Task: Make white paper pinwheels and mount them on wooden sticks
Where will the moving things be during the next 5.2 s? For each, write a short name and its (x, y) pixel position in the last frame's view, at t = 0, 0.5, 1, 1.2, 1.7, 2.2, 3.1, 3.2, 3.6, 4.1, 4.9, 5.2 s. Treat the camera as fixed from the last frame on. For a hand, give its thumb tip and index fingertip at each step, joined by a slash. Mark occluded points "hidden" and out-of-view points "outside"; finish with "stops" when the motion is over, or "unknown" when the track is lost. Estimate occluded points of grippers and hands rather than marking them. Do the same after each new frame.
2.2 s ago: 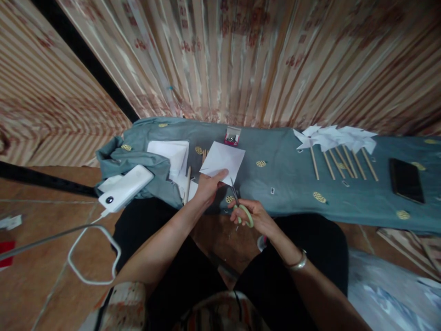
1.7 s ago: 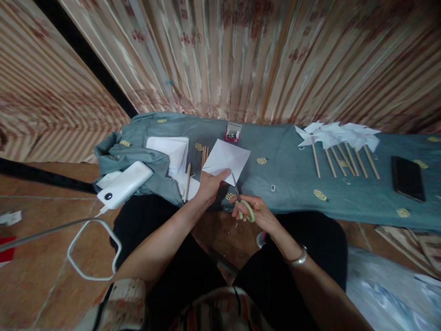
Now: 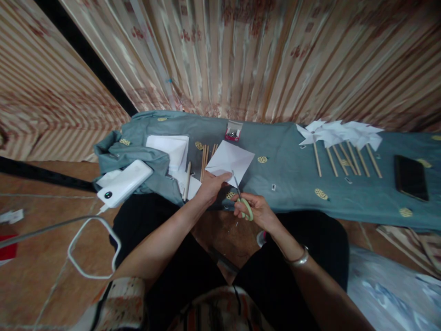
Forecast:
white paper square: (230, 163) (232, 164) (233, 165) (233, 165) (233, 166) (233, 166) (237, 171) (243, 177) (251, 171) (234, 163) stops
green-handled scissors: (240, 196) (241, 194) (241, 195) (241, 195) (242, 194) (242, 194) (276, 178) (277, 178) (275, 177) (262, 183) (248, 196) (248, 196)
left hand: (234, 174)/(230, 172) (235, 175)/(231, 176) (236, 176)/(231, 176) (236, 176)/(231, 176) (236, 177)/(231, 178) (236, 176)/(230, 178) (235, 179)/(232, 170) (239, 185)/(237, 176) (240, 174)/(240, 178) (232, 166)/(230, 166) (229, 163)/(228, 163) (230, 163)/(229, 163)
right hand: (234, 203)/(232, 202) (234, 203)/(233, 201) (233, 202)/(234, 201) (234, 202)/(234, 202) (234, 203)/(235, 201) (233, 203)/(235, 202) (270, 182)/(262, 178) (267, 183)/(262, 177) (260, 181)/(263, 177) (254, 185)/(249, 185) (243, 205)/(238, 205) (243, 205)/(239, 205)

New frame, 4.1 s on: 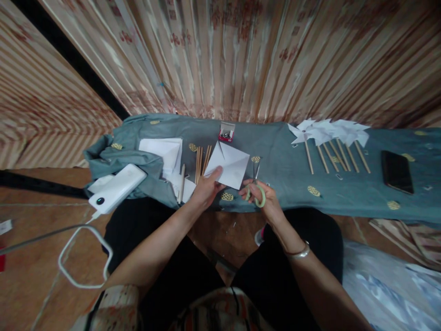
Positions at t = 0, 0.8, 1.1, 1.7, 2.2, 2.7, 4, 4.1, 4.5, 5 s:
green-handled scissors: (255, 183) (241, 197) stops
right hand: (247, 186)/(243, 186) (237, 206)/(233, 206) stops

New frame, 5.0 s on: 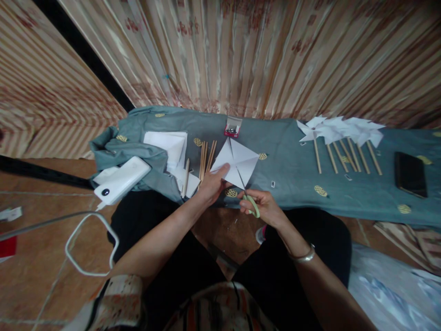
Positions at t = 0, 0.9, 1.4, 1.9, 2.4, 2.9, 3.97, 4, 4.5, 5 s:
white paper square: (235, 163) (245, 180) (248, 188) (253, 186) (250, 163) (226, 154) (229, 151) stops
green-handled scissors: (246, 193) (281, 175) (273, 180) (280, 178) (276, 169) (254, 181) (243, 189) stops
left hand: (232, 164)/(231, 166) (243, 180)/(240, 178) (246, 186)/(242, 184) (235, 175)/(231, 176) (259, 191)/(255, 182) (232, 161)/(227, 153) stops
right hand: (238, 203)/(238, 201) (263, 184)/(268, 176) (258, 192)/(261, 180) (265, 187)/(265, 179) (260, 172)/(264, 166) (247, 183)/(241, 182) (237, 197)/(234, 199) stops

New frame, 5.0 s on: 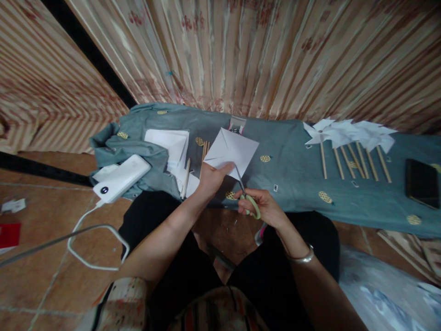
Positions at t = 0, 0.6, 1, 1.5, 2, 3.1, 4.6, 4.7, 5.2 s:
white paper square: (232, 153) (233, 156) (234, 156) (235, 157) (237, 159) (235, 159) (249, 173) stops
green-handled scissors: (245, 192) (245, 192) (245, 191) (246, 190) (247, 191) (247, 191) (290, 162) stops
left hand: (235, 163)/(230, 157) (235, 167)/(231, 162) (235, 167)/(232, 163) (237, 169)/(233, 165) (237, 171)/(233, 171) (238, 170)/(234, 169) (252, 182)/(243, 183) (247, 180)/(239, 183) (226, 162)/(228, 152)
right hand: (237, 203)/(235, 201) (238, 201)/(237, 201) (237, 203)/(236, 199) (238, 201)/(237, 199) (237, 202)/(237, 199) (238, 201)/(238, 201) (291, 170)/(302, 166) (290, 167)/(298, 163) (290, 164)/(291, 165)

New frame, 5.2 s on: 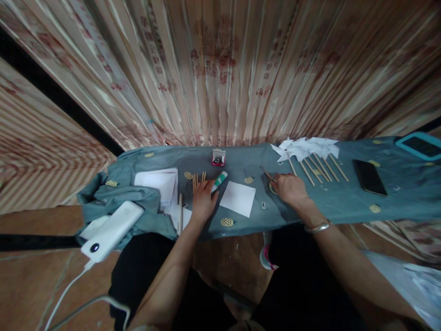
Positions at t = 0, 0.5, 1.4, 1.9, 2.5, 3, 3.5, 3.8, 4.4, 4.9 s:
green and white glue stick: (219, 181) (236, 183) (260, 186) (251, 188) (247, 188) (245, 187) (244, 190) (245, 192) (247, 190) (246, 188)
right hand: (271, 183)/(273, 183) (243, 191)/(240, 187) (258, 182)/(255, 185) (246, 193)/(248, 186) (242, 194)/(244, 190) (240, 194)/(242, 191) (240, 197)/(241, 193) (241, 198)/(242, 194) (243, 197)/(244, 193) (242, 195)/(243, 190)

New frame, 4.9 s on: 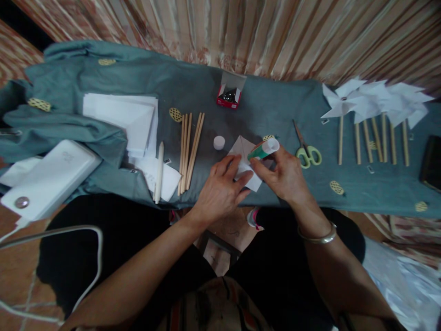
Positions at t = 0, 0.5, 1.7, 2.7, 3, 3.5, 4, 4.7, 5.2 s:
white paper square: (245, 164) (244, 163) (245, 164) (259, 169) stops
green and white glue stick: (263, 151) (259, 151) (264, 153) (288, 139) (277, 146) (267, 151) (263, 155) (260, 159) (254, 161)
white glue stick cap: (218, 143) (218, 143) (218, 143) (218, 143) (218, 143) (227, 147) (229, 150) (232, 159) (227, 161)
left hand: (249, 192)/(251, 174) (249, 193)/(251, 174) (250, 194)/(251, 174) (228, 156)/(230, 134) (220, 149)/(224, 138) (234, 156)/(229, 142) (235, 161)/(232, 145) (239, 168)/(236, 155) (240, 169)/(240, 157)
right hand: (254, 161)/(255, 153) (250, 161)/(251, 153) (254, 162)/(257, 157) (292, 134)/(281, 139) (280, 147)/(277, 142) (269, 155)/(269, 147) (264, 161)/(265, 151) (262, 158)/(258, 159) (258, 158)/(253, 162)

